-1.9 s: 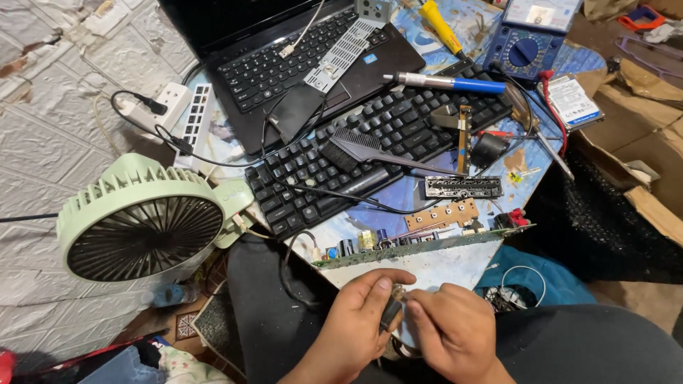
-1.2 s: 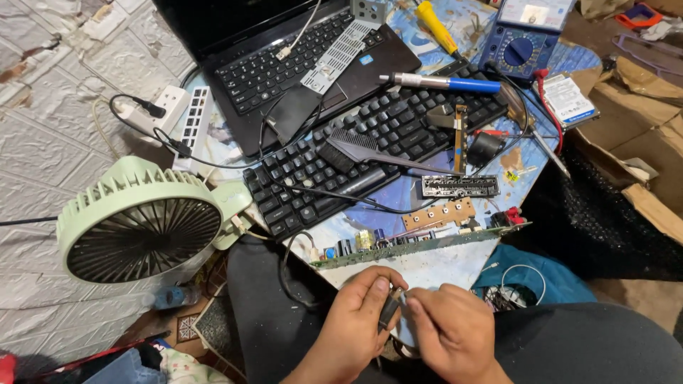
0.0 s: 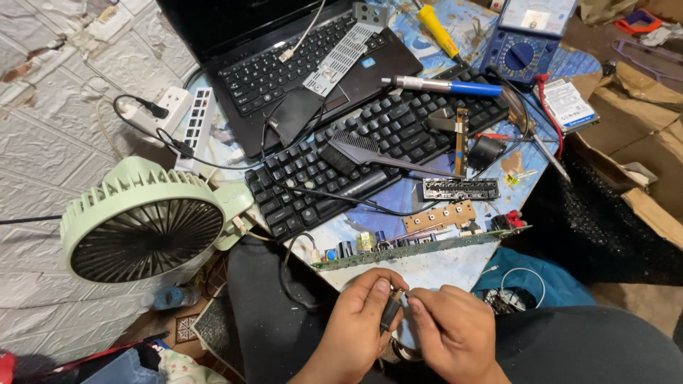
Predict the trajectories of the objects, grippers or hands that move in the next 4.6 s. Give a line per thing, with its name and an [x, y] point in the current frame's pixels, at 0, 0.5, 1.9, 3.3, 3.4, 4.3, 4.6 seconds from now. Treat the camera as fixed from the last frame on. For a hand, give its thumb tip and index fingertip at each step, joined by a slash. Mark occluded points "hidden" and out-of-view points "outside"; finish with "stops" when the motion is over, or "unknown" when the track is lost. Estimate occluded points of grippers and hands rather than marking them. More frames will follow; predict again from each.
small thin metal blade: [406, 294] [404, 298] [401, 304] [415, 302] [414, 300] [411, 306] [416, 306]
left hand: [386, 277]/[405, 288] [385, 277]/[405, 286] [390, 279]/[408, 290] [408, 313]/[403, 284] [408, 312]/[404, 284] [407, 311]/[407, 289] [409, 320]/[409, 290]
right hand: [414, 301]/[407, 301] [413, 303]/[407, 303] [410, 312]/[409, 315] [422, 307]/[416, 304] [421, 306]/[414, 303] [417, 313]/[413, 311] [424, 312]/[419, 308]

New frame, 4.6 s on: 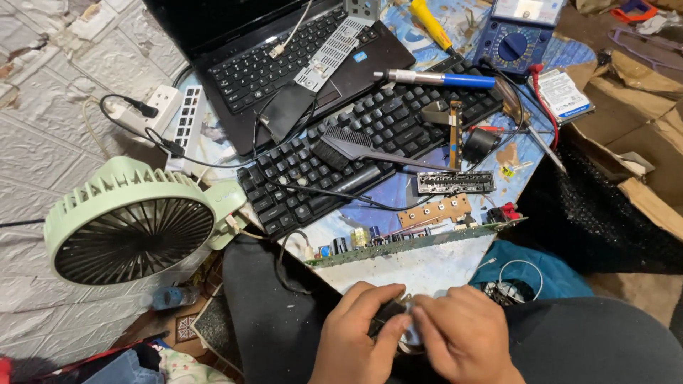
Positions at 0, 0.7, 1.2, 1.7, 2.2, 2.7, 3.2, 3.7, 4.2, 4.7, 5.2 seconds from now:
small thin metal blade: [409, 303] [408, 314] [410, 310] [409, 305] [404, 312] [405, 308] [404, 316] [404, 315] [405, 312] [406, 312] [409, 305]
right hand: [417, 309]/[412, 306] [416, 319]/[421, 300] [419, 319]/[417, 313] [419, 319]/[416, 311] [414, 323]/[408, 318] [415, 318]/[410, 314] [413, 325]/[409, 323] [415, 325]/[409, 320] [417, 324]/[410, 315] [417, 325]/[411, 314] [417, 317]/[414, 310]

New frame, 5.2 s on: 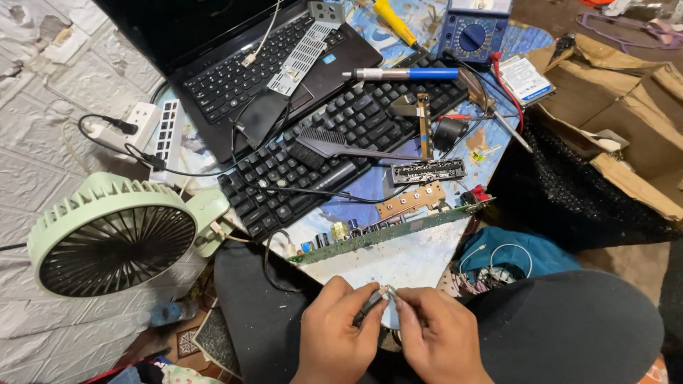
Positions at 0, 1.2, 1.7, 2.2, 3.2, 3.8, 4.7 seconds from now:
small thin metal blade: [392, 292] [390, 295] [405, 282] [411, 286] [393, 282] [391, 288] [396, 290]
left hand: [382, 301]/[377, 285] [382, 302]/[374, 282] [383, 304]/[376, 287] [387, 305]/[373, 257] [375, 287]/[395, 312] [379, 289]/[382, 318] [378, 287]/[382, 317]
right hand: [400, 303]/[398, 297] [402, 304]/[395, 300] [414, 293]/[407, 282] [418, 300]/[416, 286] [405, 294]/[398, 282] [403, 300]/[396, 290] [408, 297]/[399, 290]

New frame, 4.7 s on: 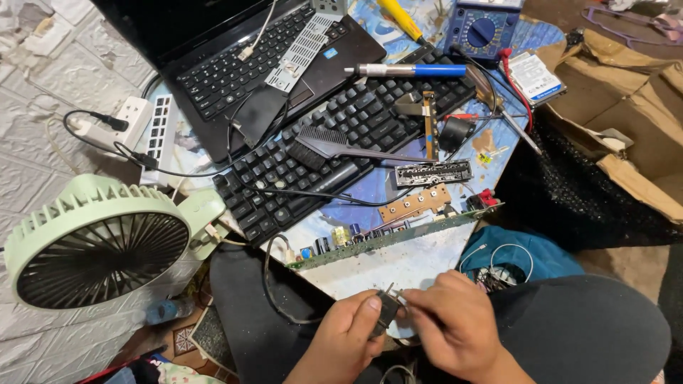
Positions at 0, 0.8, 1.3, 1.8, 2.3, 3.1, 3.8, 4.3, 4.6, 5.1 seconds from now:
black two-prong power plug with cord: [386, 309] [384, 310] [388, 310] [390, 321] [388, 330] [377, 322] [376, 312] [375, 305] stops
small thin metal blade: [399, 298] [393, 299] [397, 300] [410, 321] [410, 341] [388, 319] [388, 309] [385, 302] [392, 287] [388, 296]
left hand: [381, 293]/[384, 324] [382, 297]/[385, 327] [385, 297]/[394, 321] [390, 322]/[408, 296] [401, 338]/[402, 306] [388, 324]/[393, 306] [387, 310]/[393, 276] [382, 306]/[391, 270] [380, 303]/[389, 267] [383, 308]/[387, 269]
right hand: [412, 306]/[403, 298] [418, 315]/[398, 295] [420, 311]/[400, 298] [424, 329]/[415, 322] [419, 344]/[415, 339] [399, 324]/[390, 326] [398, 316]/[388, 315] [393, 308]/[387, 302] [399, 296]/[395, 289] [396, 305]/[388, 297]

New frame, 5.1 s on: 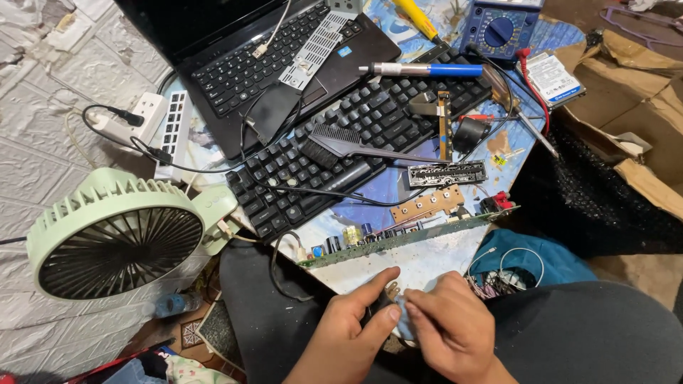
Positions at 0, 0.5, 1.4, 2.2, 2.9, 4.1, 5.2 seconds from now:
black two-prong power plug with cord: [384, 302] [385, 300] [385, 298] [383, 297] [385, 300] [389, 319] [389, 319]
small thin metal blade: [401, 297] [398, 297] [397, 295] [396, 295] [396, 295] [404, 312] [403, 311]
left hand: [396, 309]/[399, 269] [396, 306]/[400, 269] [396, 302]/[400, 267] [395, 299]/[399, 264] [397, 303]/[400, 264] [397, 321]/[391, 301] [397, 318]/[393, 300]
right hand: [410, 306]/[402, 297] [407, 310]/[402, 296] [404, 309]/[399, 296] [405, 306]/[402, 294] [405, 307]/[399, 296] [409, 323]/[415, 330] [412, 323]/[409, 319]

